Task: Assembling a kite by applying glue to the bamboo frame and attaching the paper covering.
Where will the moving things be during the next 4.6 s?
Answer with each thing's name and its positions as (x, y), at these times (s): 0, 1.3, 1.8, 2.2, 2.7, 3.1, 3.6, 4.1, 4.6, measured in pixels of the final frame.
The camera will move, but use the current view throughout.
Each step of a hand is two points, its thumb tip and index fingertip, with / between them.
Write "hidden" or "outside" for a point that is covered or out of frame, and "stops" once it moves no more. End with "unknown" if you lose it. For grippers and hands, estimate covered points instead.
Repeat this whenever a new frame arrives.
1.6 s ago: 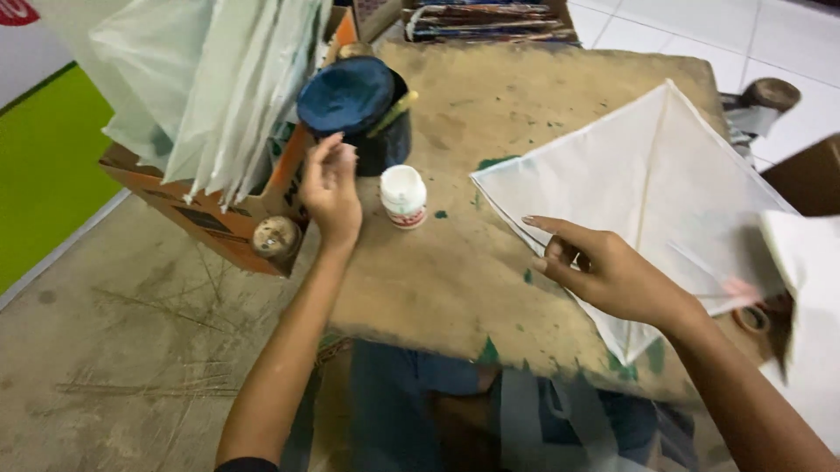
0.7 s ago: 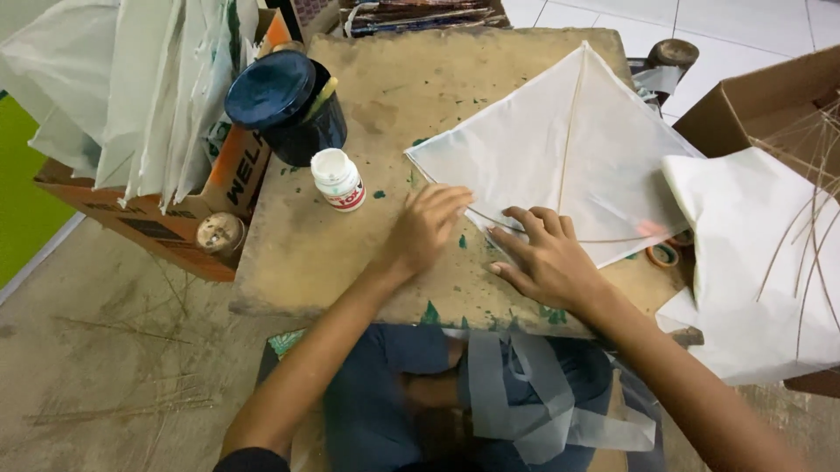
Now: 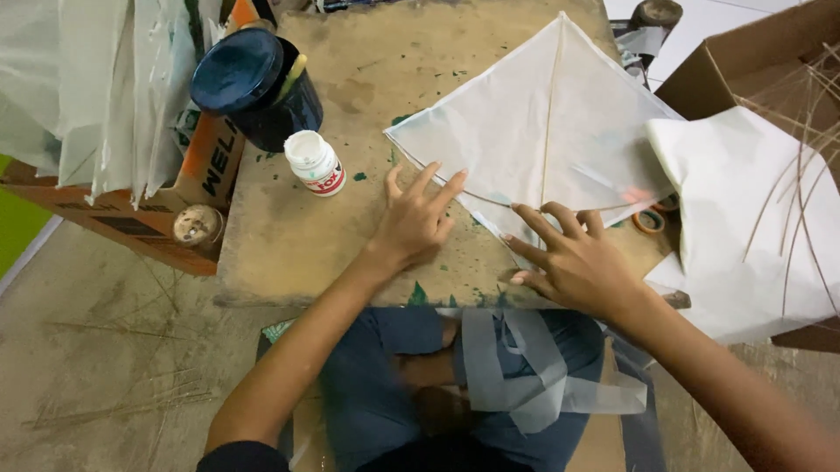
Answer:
white diamond kite with bamboo frame: (541, 138) (539, 135) (538, 118) (539, 118) (535, 118) (536, 121) (536, 119) (529, 119) (516, 106)
left hand: (439, 216)/(468, 174) (438, 203)/(456, 161) (435, 193)/(463, 150) (435, 188)/(463, 146) (432, 190)/(460, 152) (432, 190)/(462, 151) (432, 190)/(459, 153) (434, 198)/(461, 162) (449, 194)/(456, 166)
right hand: (507, 278)/(508, 241) (522, 247)/(515, 201) (463, 227)/(468, 191) (455, 239)/(467, 201) (460, 274)/(480, 236) (450, 250)/(470, 208) (454, 284)/(482, 243) (483, 257)/(491, 198) (537, 237)/(529, 189)

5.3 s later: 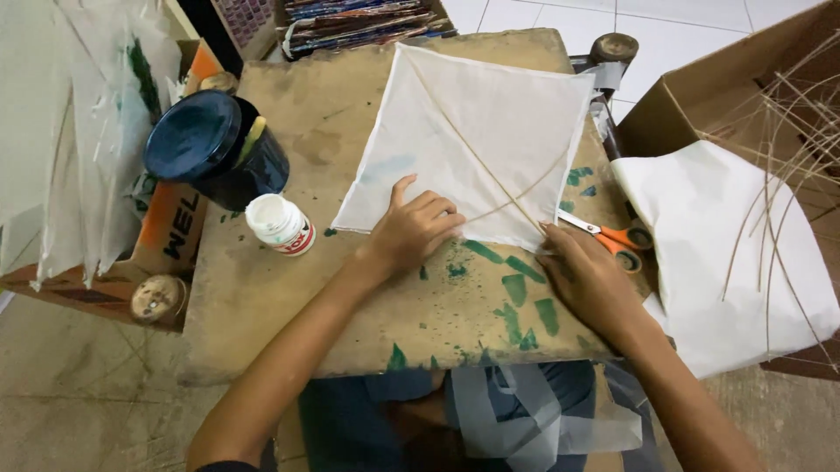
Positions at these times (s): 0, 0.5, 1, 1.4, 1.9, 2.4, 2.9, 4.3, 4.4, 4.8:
left hand: (457, 231)/(456, 224) (487, 253)/(489, 239) (475, 239)/(475, 230) (475, 230)/(477, 229) (475, 233)/(476, 227) (479, 239)/(477, 219) (484, 236)/(481, 218) (472, 219)/(489, 195) (469, 219)/(484, 198) (464, 222)/(472, 191)
right hand: (542, 261)/(541, 228) (554, 246)/(555, 220) (549, 251)/(546, 213) (552, 252)/(555, 214) (548, 246)/(554, 211) (550, 235)/(544, 212) (556, 226)/(551, 198) (542, 236)/(538, 209) stops

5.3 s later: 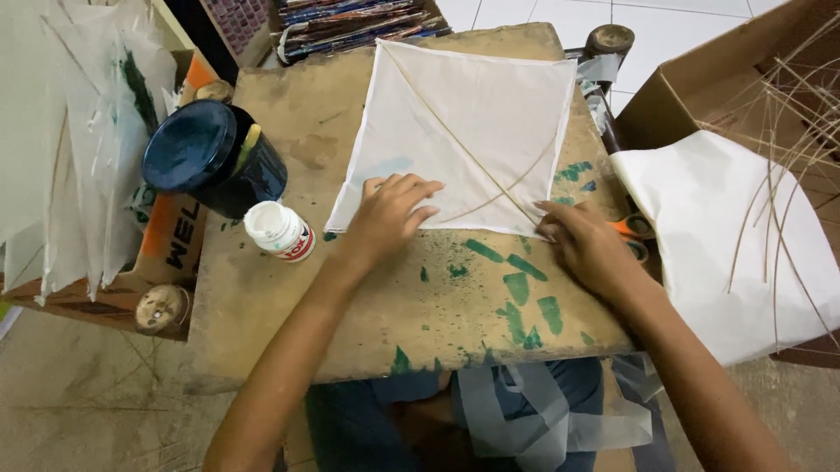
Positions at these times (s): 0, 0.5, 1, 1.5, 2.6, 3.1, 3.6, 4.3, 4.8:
left hand: (436, 209)/(442, 189) (406, 254)/(407, 229) (388, 237)/(400, 217) (358, 222)/(377, 207) (377, 265)/(389, 252) (376, 278)/(374, 256) (377, 266)/(381, 251) (375, 265)/(380, 233) (374, 255)/(374, 220)
right hand: (549, 228)/(537, 204) (458, 244)/(436, 220) (435, 229)/(426, 200) (452, 221)/(449, 193) (413, 265)/(392, 237) (410, 256)/(390, 228) (404, 261)/(383, 227) (401, 256)/(385, 217) (405, 253)/(396, 208)

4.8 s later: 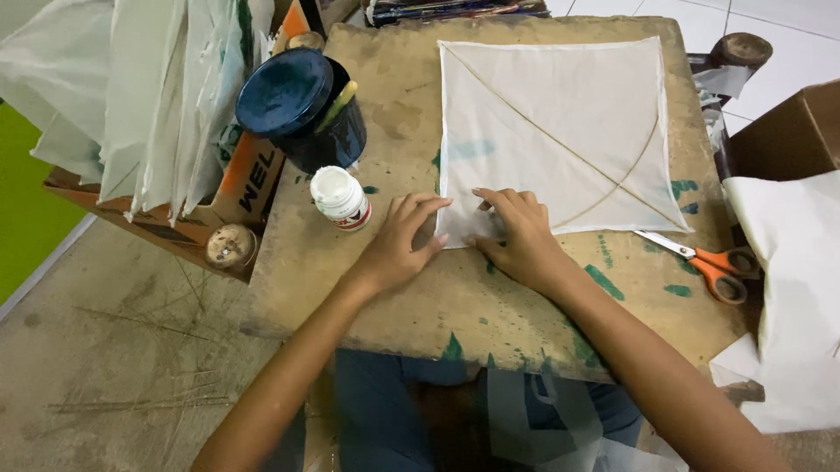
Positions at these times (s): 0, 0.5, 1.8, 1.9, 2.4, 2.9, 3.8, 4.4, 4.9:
white diamond kite with bamboo frame: (556, 139) (554, 137) (545, 145) (545, 145) (539, 141) (546, 125) outside outside (5, 76)
left hand: (446, 238)/(452, 202) (445, 237)/(451, 199) (571, 266)/(578, 226) (573, 267)/(576, 227) (598, 265)/(603, 222) (548, 212)/(576, 173) (256, 181)/(253, 145) outside (30, 425)/outside
right hand: (474, 242)/(475, 194) (479, 240)/(474, 197) (616, 262)/(651, 209) (622, 257)/(653, 203) (629, 255)/(653, 196) (654, 239)/(693, 192) (301, 190)/(372, 63) outside/(96, 39) outside/(112, 60)

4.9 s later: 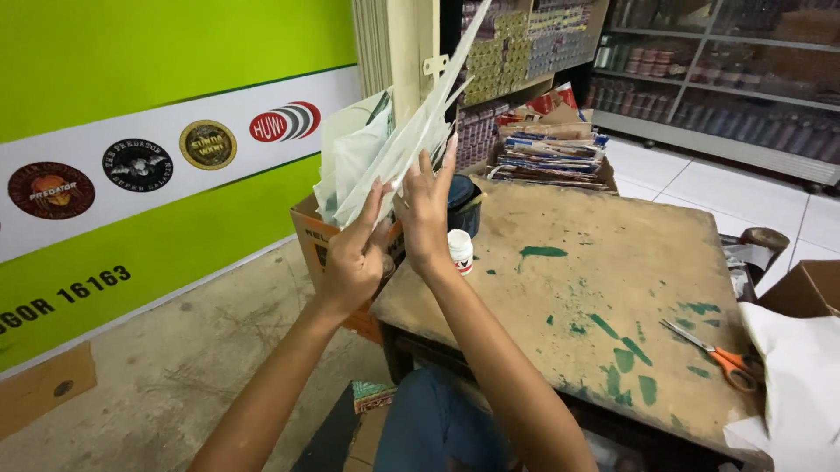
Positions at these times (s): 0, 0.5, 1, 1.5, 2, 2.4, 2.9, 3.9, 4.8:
white diamond kite with bamboo frame: (409, 138) (414, 134) (399, 142) (403, 152) (399, 170) stops
loose white paper sheet: (801, 391) (801, 391) (801, 391) (801, 391) (801, 391) (801, 391) (801, 391) outside (774, 367)
left hand: (388, 222)/(379, 179) (392, 198)/(389, 154) (404, 149)/(422, 107) (410, 141)/(418, 109) (444, 125)/(445, 106) (519, 157)/(515, 172) (712, 295)/(706, 293) (780, 296)/(794, 293) (677, 273)/(678, 271)
right hand: (413, 161)/(462, 135) (407, 153)/(450, 132) (432, 129)/(474, 128) (428, 124)/(459, 108) (462, 125)/(498, 107) (587, 173)/(637, 153) (788, 304)/outside outside outside

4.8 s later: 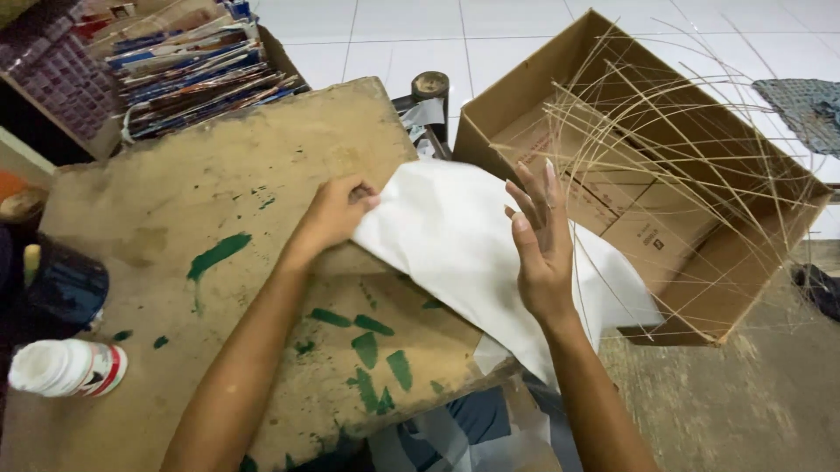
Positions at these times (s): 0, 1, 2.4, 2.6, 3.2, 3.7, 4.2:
loose white paper sheet: (492, 256) (484, 263) (429, 362) hidden outside outside outside
left hand: (375, 199)/(376, 193) (446, 195)/(426, 169) (408, 183)/(398, 126) (402, 150)/(391, 88) (223, 123)/(164, 53) (323, 288)/(321, 229) (263, 229)/(271, 232)
right hand: (518, 218)/(549, 162) (480, 224)/(497, 173) (510, 231)/(549, 165) (520, 246)/(571, 176) (468, 247)/(519, 166) (420, 251)/(465, 169) (419, 282)/(462, 191)

